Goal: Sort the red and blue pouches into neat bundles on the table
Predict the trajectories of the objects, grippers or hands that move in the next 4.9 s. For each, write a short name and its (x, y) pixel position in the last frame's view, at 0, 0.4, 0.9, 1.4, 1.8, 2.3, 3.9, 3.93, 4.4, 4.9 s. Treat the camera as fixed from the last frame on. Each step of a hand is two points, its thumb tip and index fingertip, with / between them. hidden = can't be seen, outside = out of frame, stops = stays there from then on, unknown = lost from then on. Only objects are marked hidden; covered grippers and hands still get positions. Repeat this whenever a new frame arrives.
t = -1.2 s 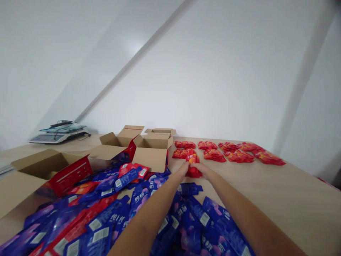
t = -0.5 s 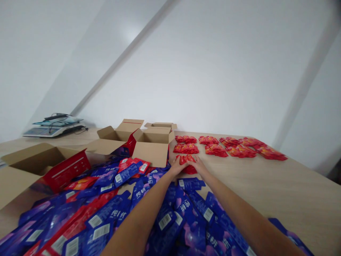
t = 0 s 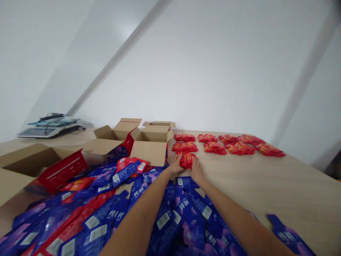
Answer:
left hand: (185, 172)/(181, 155) (184, 171)/(181, 155) (183, 170)/(181, 156) (181, 170)/(180, 156) (180, 170)/(180, 156) (178, 170)/(181, 158) (171, 173)/(170, 162) (171, 174)/(170, 163) (163, 184)/(164, 176) (157, 186)/(161, 183)
right hand: (190, 169)/(192, 156) (194, 168)/(195, 156) (197, 167)/(196, 156) (199, 167)/(196, 158) (199, 166)/(198, 157) (199, 166)/(196, 158) (198, 178)/(196, 172) (196, 181)/(194, 175) (193, 202)/(190, 191) (207, 211)/(197, 200)

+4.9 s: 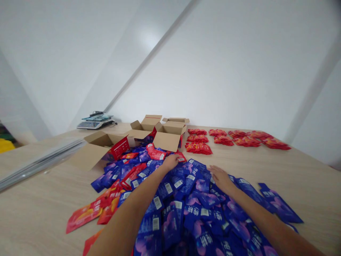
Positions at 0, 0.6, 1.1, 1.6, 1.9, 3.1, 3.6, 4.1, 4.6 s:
bundle of red pouches: (180, 156) (180, 156) (184, 155) (189, 154) (200, 159) (217, 187) (218, 185) (213, 191) (216, 198)
left hand: (178, 159)/(180, 158) (188, 165)/(187, 161) unknown
right hand: (212, 175)/(206, 169) (201, 190)/(194, 183) (209, 194)/(199, 186) (209, 194)/(200, 187) (207, 182)/(205, 172) (219, 179)/(213, 176) (221, 181)/(216, 178) (214, 190)/(209, 184) (212, 198)/(206, 190)

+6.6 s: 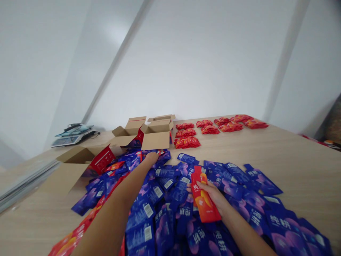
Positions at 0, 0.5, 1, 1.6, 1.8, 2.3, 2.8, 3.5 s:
bundle of red pouches: (204, 196) (206, 191) (202, 195) (201, 195) (204, 195) (204, 198) (202, 192) (202, 186)
right hand: (196, 182)/(194, 183) (203, 176)/(198, 177) (200, 183)/(195, 182) (202, 180)/(200, 177) (202, 179)/(201, 174) (199, 180)/(195, 183) (201, 176)/(195, 181) (205, 175)/(200, 174)

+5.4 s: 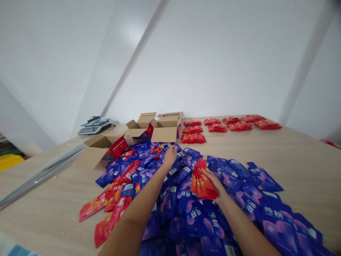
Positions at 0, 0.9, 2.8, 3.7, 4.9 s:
left hand: (177, 149)/(178, 150) (161, 154)/(161, 155) (209, 166)/(210, 167) (200, 146)/(201, 150) (204, 157)/(203, 153)

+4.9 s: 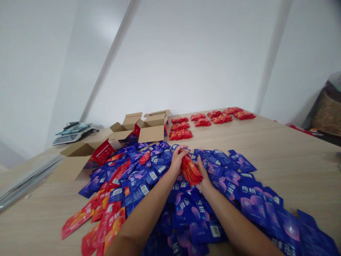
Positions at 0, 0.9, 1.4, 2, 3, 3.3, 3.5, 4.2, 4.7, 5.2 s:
bundle of red pouches: (191, 169) (179, 166) (184, 172) (186, 169) (187, 167) (186, 170) (189, 164) (194, 164) stops
left hand: (188, 151)/(188, 148) (181, 152)/(182, 147) (185, 158)/(187, 151) (182, 147)/(187, 149) (177, 158)/(177, 156) (181, 153)/(181, 153) (188, 157)/(184, 149) (186, 158)/(187, 154) (184, 160)/(186, 157) (186, 160)/(186, 157)
right hand: (197, 157)/(189, 163) (183, 170)/(179, 167) (186, 168)/(179, 170) (185, 171)/(181, 168) (187, 166)/(185, 166) (183, 168)/(182, 163) (185, 164)/(187, 157) (197, 161)/(195, 158) stops

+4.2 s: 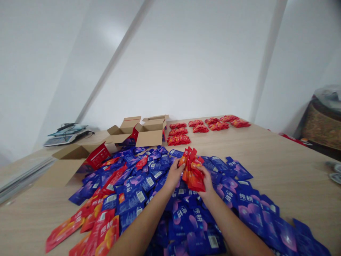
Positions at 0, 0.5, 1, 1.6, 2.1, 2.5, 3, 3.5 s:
bundle of red pouches: (193, 170) (193, 170) (193, 170) (191, 168) (184, 175) (186, 171) (203, 166) (199, 170)
left hand: (185, 164)/(185, 160) (182, 165)/(185, 162) (185, 166)/(185, 163) (192, 185)/(180, 161) (187, 188)/(181, 168) (189, 185)/(183, 165) (202, 175)/(196, 158) (175, 157)/(171, 151)
right hand: (196, 167)/(194, 164) (197, 167)/(195, 164) (196, 167)/(194, 163) (187, 173)/(189, 166) (182, 184)/(182, 165) (183, 180)/(188, 164) (198, 166)/(197, 162) (199, 165)/(198, 162)

